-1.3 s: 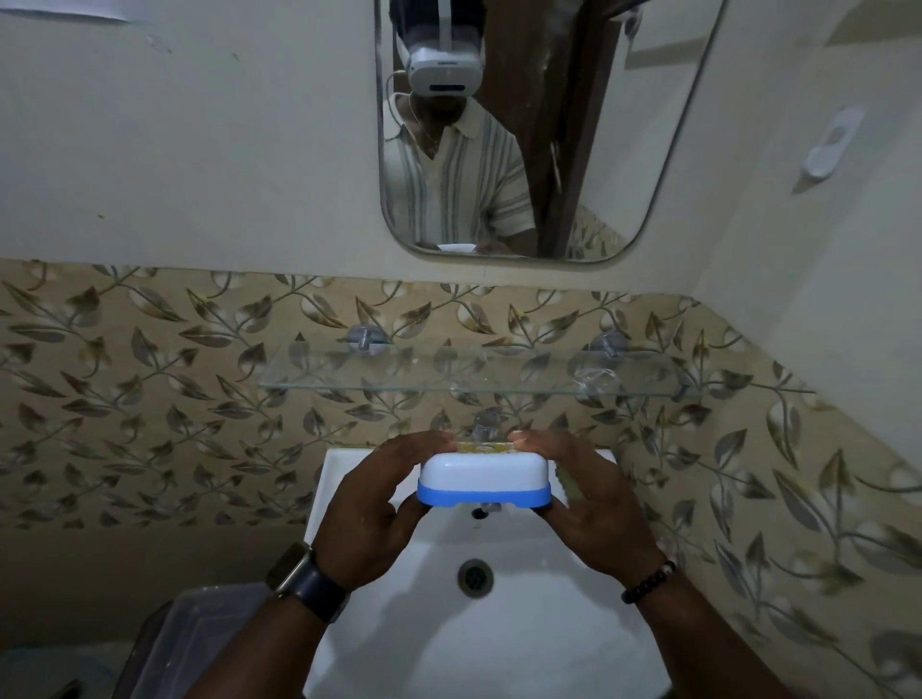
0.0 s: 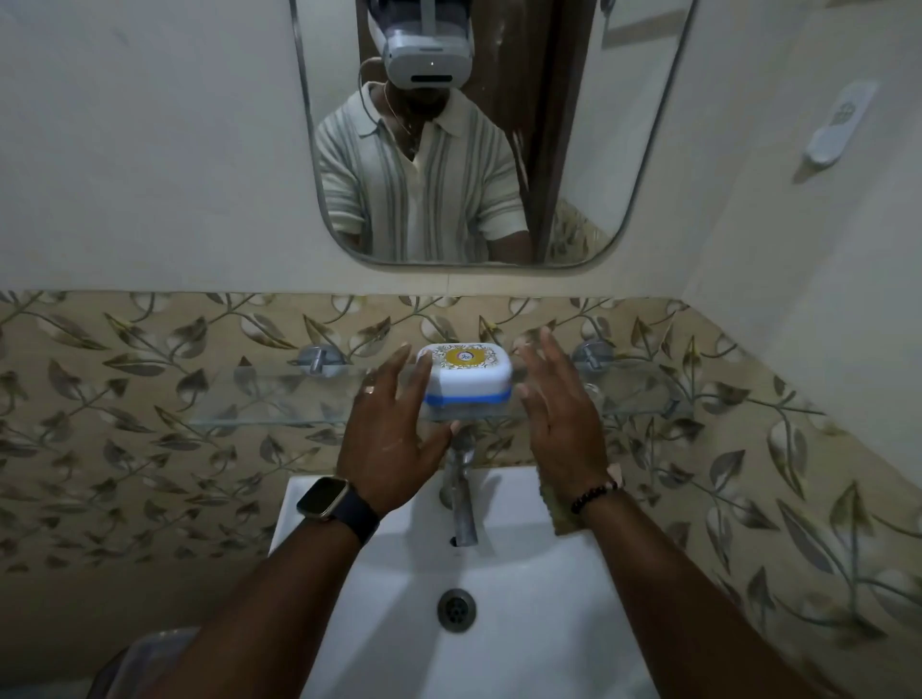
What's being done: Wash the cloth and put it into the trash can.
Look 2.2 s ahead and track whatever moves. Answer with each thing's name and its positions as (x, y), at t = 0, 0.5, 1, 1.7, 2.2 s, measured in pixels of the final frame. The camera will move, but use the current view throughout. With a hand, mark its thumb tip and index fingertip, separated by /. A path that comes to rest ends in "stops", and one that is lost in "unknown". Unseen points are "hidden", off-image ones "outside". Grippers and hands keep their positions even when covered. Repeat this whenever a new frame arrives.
olive green cloth: (560, 507) (560, 507) (563, 489) (534, 510) (452, 510)
left hand: (452, 421)/(421, 357) (470, 540)/(465, 500) (495, 562)/(490, 521) (536, 541)/(505, 478) (428, 523)/(423, 538)
right hand: (529, 383)/(525, 341) (587, 494)/(589, 460) (579, 537)/(553, 498) (545, 495)/(530, 478) (470, 488)/(459, 459)

